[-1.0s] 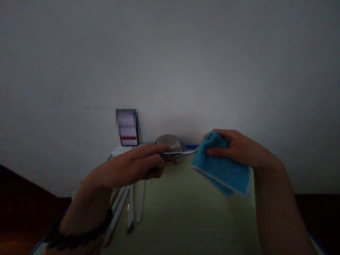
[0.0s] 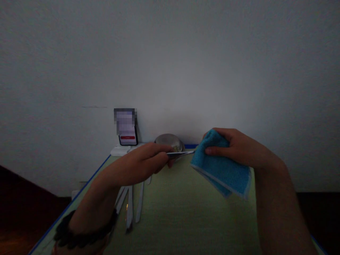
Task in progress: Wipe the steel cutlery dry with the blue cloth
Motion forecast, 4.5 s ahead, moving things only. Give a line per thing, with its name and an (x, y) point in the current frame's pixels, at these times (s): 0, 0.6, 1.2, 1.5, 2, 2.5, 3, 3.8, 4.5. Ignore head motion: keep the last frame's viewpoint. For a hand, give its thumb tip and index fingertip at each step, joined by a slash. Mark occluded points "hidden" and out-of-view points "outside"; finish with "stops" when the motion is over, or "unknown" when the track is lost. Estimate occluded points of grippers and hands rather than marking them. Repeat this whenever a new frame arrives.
blue cloth: (220, 165) (209, 137) (205, 175) (210, 169) (210, 168) (208, 157) (208, 150) (204, 129) (212, 181)
steel spoon: (186, 152) (183, 139) (171, 148) (177, 146) (178, 146) (176, 142) (175, 143) (181, 138) (179, 155)
left hand: (169, 156)/(172, 165) (180, 144)/(169, 160) (161, 136)/(143, 157) (168, 137)/(149, 157) (171, 137)/(154, 158) (173, 137)/(158, 158) (177, 148)/(168, 158) (187, 147)/(181, 152) (171, 151)/(168, 161)
right hand: (208, 151)/(205, 146) (210, 118)/(209, 124) (197, 155)/(189, 150) (197, 151)/(194, 149) (198, 150)/(196, 148) (199, 137)/(199, 137) (203, 135)/(200, 135) (210, 116)/(203, 120) (196, 167)/(190, 166)

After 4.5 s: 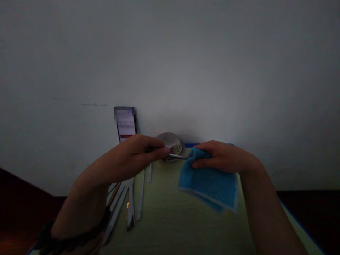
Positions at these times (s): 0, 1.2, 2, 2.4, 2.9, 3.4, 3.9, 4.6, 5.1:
blue cloth: (208, 181) (201, 150) (199, 177) (200, 169) (194, 166) (192, 166) (196, 164) (200, 145) (192, 139)
steel spoon: (178, 157) (171, 142) (172, 158) (170, 151) (168, 150) (165, 150) (170, 150) (174, 145) (176, 148)
left hand: (171, 153)/(168, 162) (168, 147)/(163, 157) (169, 159)/(164, 167) (164, 155)/(163, 163) (168, 155)/(164, 164) (167, 155)/(163, 164) (163, 153)/(158, 164) (168, 158)/(163, 169) (176, 161)/(168, 176)
right hand: (194, 168)/(189, 167) (199, 134)/(198, 138) (187, 162)/(186, 158) (197, 158)/(188, 150) (189, 147)/(192, 152) (186, 148)/(190, 150) (198, 161)/(189, 147) (200, 131)/(198, 134) (195, 124)/(190, 129)

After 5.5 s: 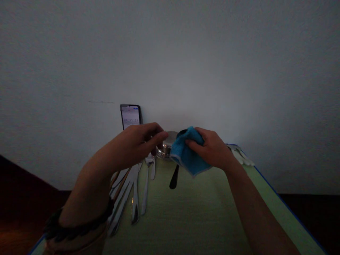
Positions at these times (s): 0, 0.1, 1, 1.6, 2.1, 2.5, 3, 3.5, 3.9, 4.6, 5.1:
blue cloth: (189, 152) (188, 154) (189, 159) (186, 155) (190, 167) (200, 166) (178, 160) (205, 174) (200, 172) (206, 168) (203, 169)
steel spoon: (177, 166) (177, 169) (189, 183) (187, 158) (187, 163) (174, 146) (176, 140) (179, 149) (180, 149) (182, 148) (184, 146)
left hand: (168, 137)/(164, 143) (170, 137)/(166, 144) (175, 151)/(166, 163) (175, 128)/(167, 135) (178, 139)/(170, 151) (158, 125)/(158, 132) (175, 126)/(173, 135) (162, 134)/(158, 148) (187, 146)/(175, 164) (167, 136)/(155, 154) (188, 148)/(179, 163)
right hand: (187, 141)/(189, 143) (186, 144)/(187, 145) (183, 148)/(183, 150) (182, 145)/(181, 150) (182, 160)/(179, 158) (193, 157)/(193, 160) (176, 147)/(183, 157) (194, 157)/(195, 163) (186, 158)/(189, 163) (198, 154)/(201, 160) (188, 156)/(191, 161)

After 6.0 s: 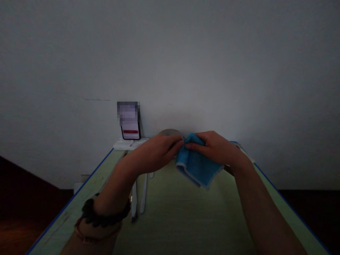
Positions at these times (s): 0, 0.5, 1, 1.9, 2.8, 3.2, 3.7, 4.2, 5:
blue cloth: (198, 161) (197, 127) (207, 148) (212, 167) (204, 163) (207, 167) (196, 171) (196, 175) (188, 164)
steel spoon: (187, 140) (187, 140) (186, 137) (185, 150) (177, 140) (178, 149) (185, 154) (184, 157) (171, 145)
left hand: (184, 144)/(179, 153) (191, 159)/(186, 165) (170, 144)/(166, 154) (168, 150)/(165, 158) (163, 142)/(156, 152) (164, 151)/(160, 159) (182, 155)/(173, 165) (182, 159)/(172, 170) (169, 145)/(161, 155)
right hand: (186, 146)/(192, 151) (208, 114)/(204, 111) (207, 137)/(204, 132) (203, 155)/(198, 152) (201, 147)/(200, 149) (199, 153)/(195, 153) (184, 159)/(181, 160) (183, 163)/(181, 161) (179, 152)/(179, 150)

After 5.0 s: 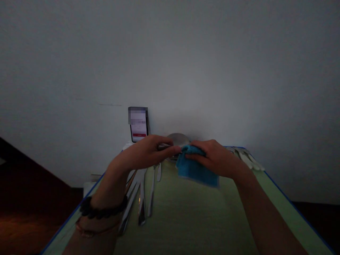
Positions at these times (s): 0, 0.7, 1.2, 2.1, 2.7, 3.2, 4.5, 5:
blue cloth: (196, 168) (191, 129) (186, 131) (213, 172) (203, 163) (204, 166) (205, 161) (206, 160)
steel spoon: (180, 149) (153, 122) (170, 131) (198, 175) (191, 171) (190, 174) (197, 173) (198, 172)
left hand: (178, 148)/(170, 158) (141, 119)/(140, 133) (171, 138)/(168, 148) (202, 176)/(200, 184) (196, 175)/(198, 177) stops
right hand: (187, 156)/(187, 154) (211, 114)/(196, 116) (192, 120)/(189, 121) (217, 162)/(213, 161) (212, 157)/(205, 158) (208, 157)/(206, 156) (207, 158)/(204, 154) (209, 158)/(203, 159)

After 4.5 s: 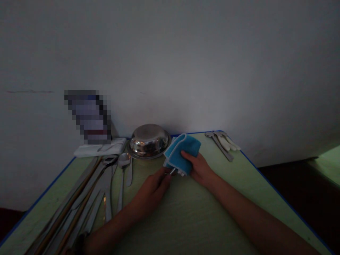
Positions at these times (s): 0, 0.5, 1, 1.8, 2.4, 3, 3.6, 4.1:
blue cloth: (182, 154) (184, 152) (186, 153) (188, 153) (183, 154) (190, 151) (188, 150) (191, 150)
left hand: (171, 176)/(176, 174) (171, 176)/(175, 177) (171, 177)/(175, 179) (171, 177)/(176, 177) (172, 177)/(175, 180) (173, 177)/(177, 175) (172, 176)/(169, 190) (172, 177)/(169, 192)
right hand: (184, 150)/(181, 146) (186, 150)/(180, 152) (188, 147)/(188, 160) (195, 145)/(186, 150) (184, 153)/(181, 153) (193, 145)/(187, 145) (187, 149)/(185, 146) (199, 142)/(191, 142)

